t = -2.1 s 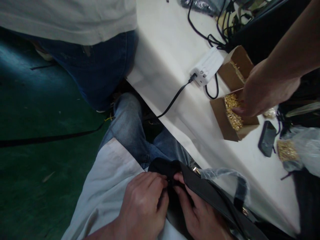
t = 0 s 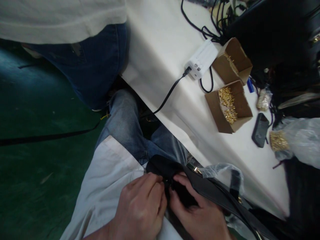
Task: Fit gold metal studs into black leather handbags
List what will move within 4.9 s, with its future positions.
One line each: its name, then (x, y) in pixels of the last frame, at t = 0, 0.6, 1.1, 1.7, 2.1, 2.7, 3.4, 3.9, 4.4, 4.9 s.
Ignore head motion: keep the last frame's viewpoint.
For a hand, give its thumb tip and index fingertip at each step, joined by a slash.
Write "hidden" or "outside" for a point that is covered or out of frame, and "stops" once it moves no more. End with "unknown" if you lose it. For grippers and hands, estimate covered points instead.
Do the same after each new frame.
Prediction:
black leather handbag: (206, 191) (206, 195) (204, 193) (204, 183) (206, 180) (194, 180) (193, 179) (190, 178) stops
left hand: (160, 185)/(166, 191) (163, 194)/(169, 194) (162, 193)/(168, 193) (157, 178)/(166, 182) (156, 169)/(165, 178) (149, 163)/(157, 167) (150, 162)/(155, 168) (147, 162)/(149, 168) (149, 161)/(151, 167) (147, 165)/(152, 170)

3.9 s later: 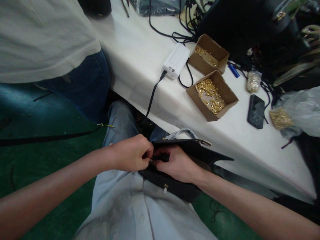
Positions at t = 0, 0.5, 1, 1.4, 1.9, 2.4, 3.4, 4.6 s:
black leather handbag: (184, 168) (184, 168) (182, 169) (181, 170) (179, 168) stops
right hand: (156, 164)/(151, 164) (156, 161)/(150, 160) (153, 165)/(146, 160) (151, 167)/(144, 163) (150, 166)/(142, 161) (151, 163)/(145, 162) stops

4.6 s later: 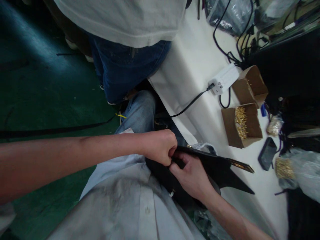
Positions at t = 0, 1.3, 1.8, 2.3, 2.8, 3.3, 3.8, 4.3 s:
left hand: (166, 160)/(167, 162) (161, 156)/(166, 156) (168, 162)/(167, 158) (158, 159)/(166, 158) (166, 160)/(165, 164) (163, 158)/(167, 159) (165, 159)/(171, 157) (166, 160)/(172, 156)
right hand: (171, 163)/(163, 158) (167, 160)/(161, 158) (170, 161)/(169, 164) (168, 161)/(168, 165) (171, 164)/(170, 167) (168, 162)/(163, 162) (173, 162)/(170, 165) (171, 164)/(168, 163)

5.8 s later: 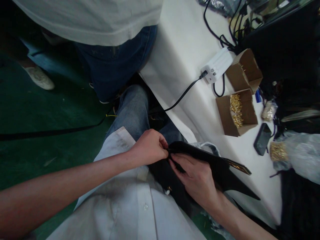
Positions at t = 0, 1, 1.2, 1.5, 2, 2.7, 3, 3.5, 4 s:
left hand: (164, 154)/(169, 152) (160, 156)/(165, 154) (160, 156)/(165, 154) (158, 156)/(163, 154) (160, 157)/(165, 155) (163, 159)/(166, 158) (164, 159)/(167, 158) (162, 158)/(168, 156) (160, 155)/(165, 156)
right hand: (173, 160)/(167, 159) (166, 162)/(167, 158) (165, 161)/(165, 158) (164, 160)/(165, 160) (166, 160)/(164, 160) (165, 161)/(163, 160) (164, 160)/(164, 158) (165, 159)/(166, 152) (167, 159)/(165, 153)

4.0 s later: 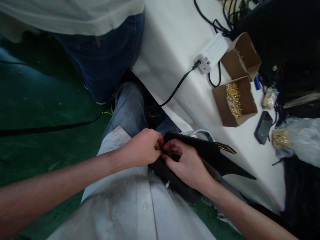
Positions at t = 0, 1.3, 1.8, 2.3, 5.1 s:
black leather handbag: (196, 167) (192, 163) (193, 164) (193, 164) (180, 185)
left hand: (157, 151)/(162, 152) (157, 154)/(165, 154) (157, 151)/(164, 151) (164, 151)/(168, 147) (230, 190)/(209, 152)
right hand: (164, 155)/(162, 149) (166, 156)/(163, 150) (165, 156)/(162, 150) (165, 152)/(159, 147) (190, 151)/(186, 151)

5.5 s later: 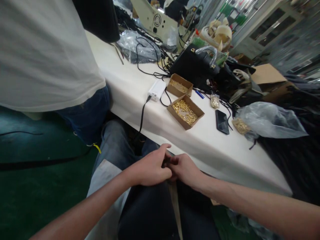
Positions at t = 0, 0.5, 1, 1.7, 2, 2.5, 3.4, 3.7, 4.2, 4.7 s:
black leather handbag: (165, 207) (156, 201) (151, 211) (162, 211) (166, 210) (164, 210) (162, 203) (161, 201) stops
left hand: (166, 173)/(174, 150) (152, 159)/(162, 146) (157, 158)/(159, 161) (175, 196)/(173, 186) (180, 198)/(178, 186) (176, 196)/(178, 193) (169, 189)/(170, 197) (169, 183)/(173, 192) (168, 180)/(170, 187) (167, 182)/(170, 187)
right hand: (166, 167)/(165, 172) (170, 173)/(165, 170) (173, 183)/(172, 182) (180, 190)/(174, 185) (187, 193)/(181, 186) (190, 190)/(186, 191) (179, 186)/(178, 194) (178, 186)/(177, 191) (180, 184)/(176, 187) (182, 185)/(173, 184)

